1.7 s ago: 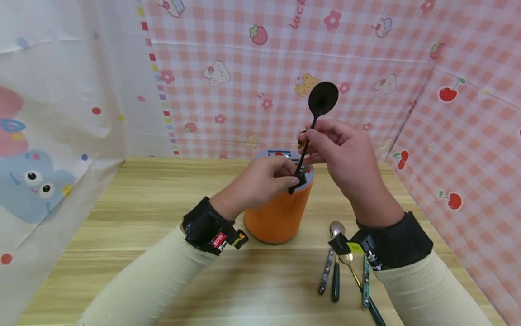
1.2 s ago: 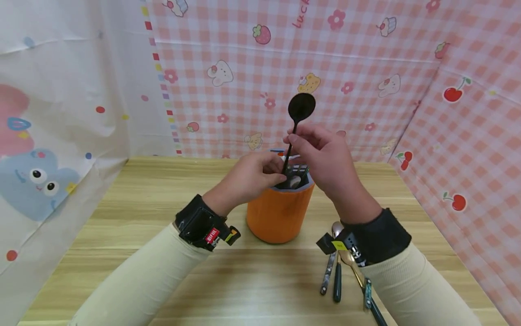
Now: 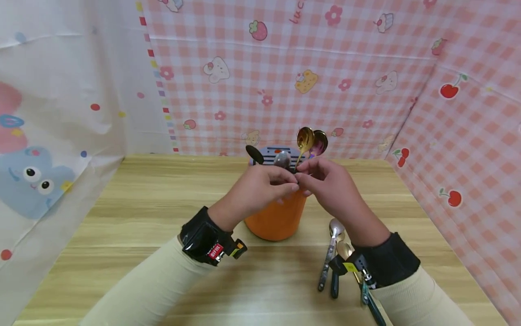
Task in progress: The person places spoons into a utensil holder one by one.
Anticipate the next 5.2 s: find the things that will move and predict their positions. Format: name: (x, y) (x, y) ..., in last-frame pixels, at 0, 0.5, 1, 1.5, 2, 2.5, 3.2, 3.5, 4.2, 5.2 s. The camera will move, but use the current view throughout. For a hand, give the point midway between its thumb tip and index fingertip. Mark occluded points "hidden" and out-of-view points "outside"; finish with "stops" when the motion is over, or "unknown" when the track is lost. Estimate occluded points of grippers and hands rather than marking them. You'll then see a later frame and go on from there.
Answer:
silver spoon with dark gray handle: (330, 254) (330, 254) (330, 254) (330, 254) (330, 254) (331, 255) (329, 250) (329, 246) (331, 237) (330, 231)
left hand: (295, 187) (309, 209) (315, 229) (317, 246) (322, 262) (321, 265) (315, 266) (315, 264) (320, 257) (318, 254)
right hand: (294, 173) (307, 194) (315, 214) (321, 233) (324, 241) (323, 243) (325, 242) (327, 240) (328, 226) (325, 218)

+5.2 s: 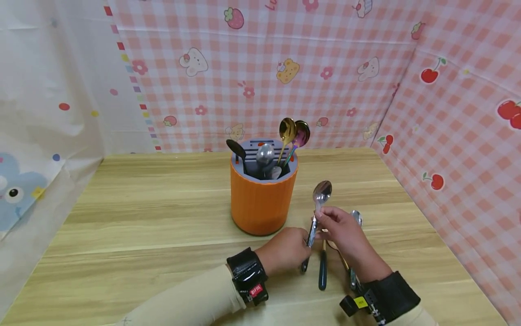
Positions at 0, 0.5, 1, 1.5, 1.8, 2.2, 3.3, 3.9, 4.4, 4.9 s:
silver spoon with dark gray handle: (314, 224) (313, 216) (312, 207) (309, 194) (305, 184) (298, 173) (276, 133) (264, 122) (263, 135) (260, 160)
left hand: (306, 246) (306, 240) (305, 233) (301, 222) (297, 213) (291, 204) (273, 170) (262, 155) (259, 162) (256, 165)
right hand: (312, 210) (310, 203) (310, 194) (307, 181) (302, 172) (295, 163) (274, 125) (263, 115) (262, 127) (260, 146)

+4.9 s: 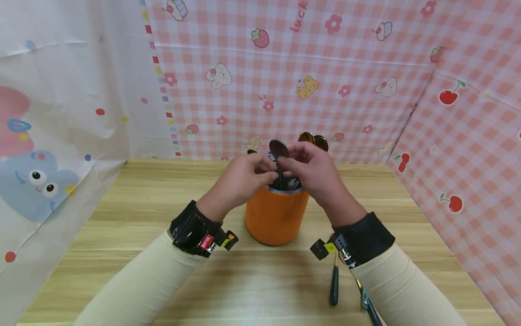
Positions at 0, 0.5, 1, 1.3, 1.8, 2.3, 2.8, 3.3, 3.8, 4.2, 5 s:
left hand: (275, 174) (288, 186) (306, 202) (314, 214) (319, 235) (323, 251) (331, 268) (333, 273) (330, 272) (327, 270) (325, 267)
right hand: (280, 156) (291, 161) (302, 176) (309, 191) (320, 216) (328, 237) (331, 248) (331, 251) (329, 251) (329, 250) (327, 245)

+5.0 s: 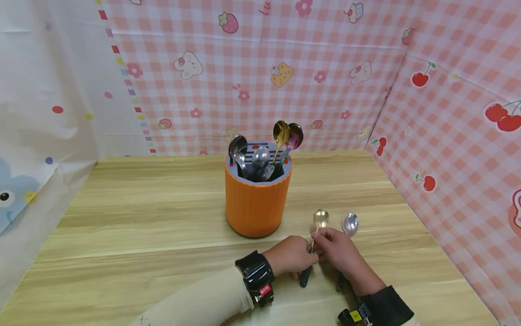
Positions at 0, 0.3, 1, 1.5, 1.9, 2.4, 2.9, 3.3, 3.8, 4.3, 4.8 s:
round gold spoon with dark green handle: (313, 247) (313, 246) (313, 232) (311, 214) (307, 204) (301, 188) (285, 167) (271, 149) (258, 142) (261, 160) (253, 165)
left hand: (307, 256) (308, 255) (308, 242) (303, 228) (299, 219) (295, 206) (283, 186) (268, 165) (256, 155) (253, 166) (279, 183)
right hand: (309, 234) (310, 231) (311, 217) (307, 201) (304, 191) (298, 176) (282, 155) (269, 137) (254, 135) (262, 140) (284, 162)

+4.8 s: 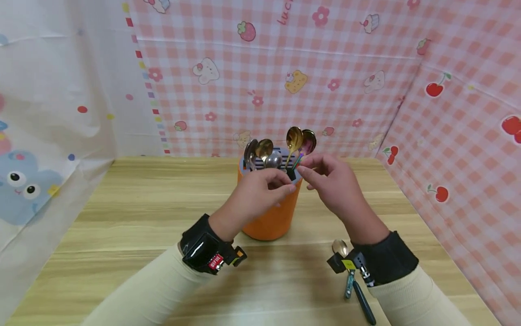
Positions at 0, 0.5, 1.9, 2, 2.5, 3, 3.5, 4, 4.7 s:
silver spoon with teal patterned handle: (352, 272) (352, 272) (352, 272) (367, 260) (367, 256) (369, 252) (368, 248) (365, 237) (365, 221)
left hand: (291, 187) (315, 207) (339, 271) (341, 272) (343, 280) (338, 281) (337, 280) (334, 269) (330, 252)
right hand: (297, 167) (312, 190) (344, 247) (346, 249) (348, 251) (345, 249) (348, 232) (347, 219) (342, 202)

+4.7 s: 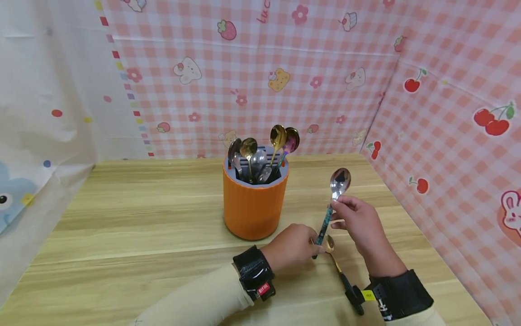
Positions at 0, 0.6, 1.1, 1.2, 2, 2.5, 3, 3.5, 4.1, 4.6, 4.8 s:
silver spoon with teal patterned handle: (329, 213) (321, 199) (317, 187) (317, 185) (308, 162) (298, 144) (276, 128) (261, 146) (242, 163) stops
left hand: (317, 247) (310, 235) (305, 225) (304, 224) (298, 205) (288, 192) (267, 172) (254, 170) (267, 180) (294, 201) (300, 209)
right hand: (327, 198) (320, 185) (315, 173) (315, 171) (307, 150) (296, 134) (274, 123) (260, 134) (272, 156) (289, 178) (296, 187)

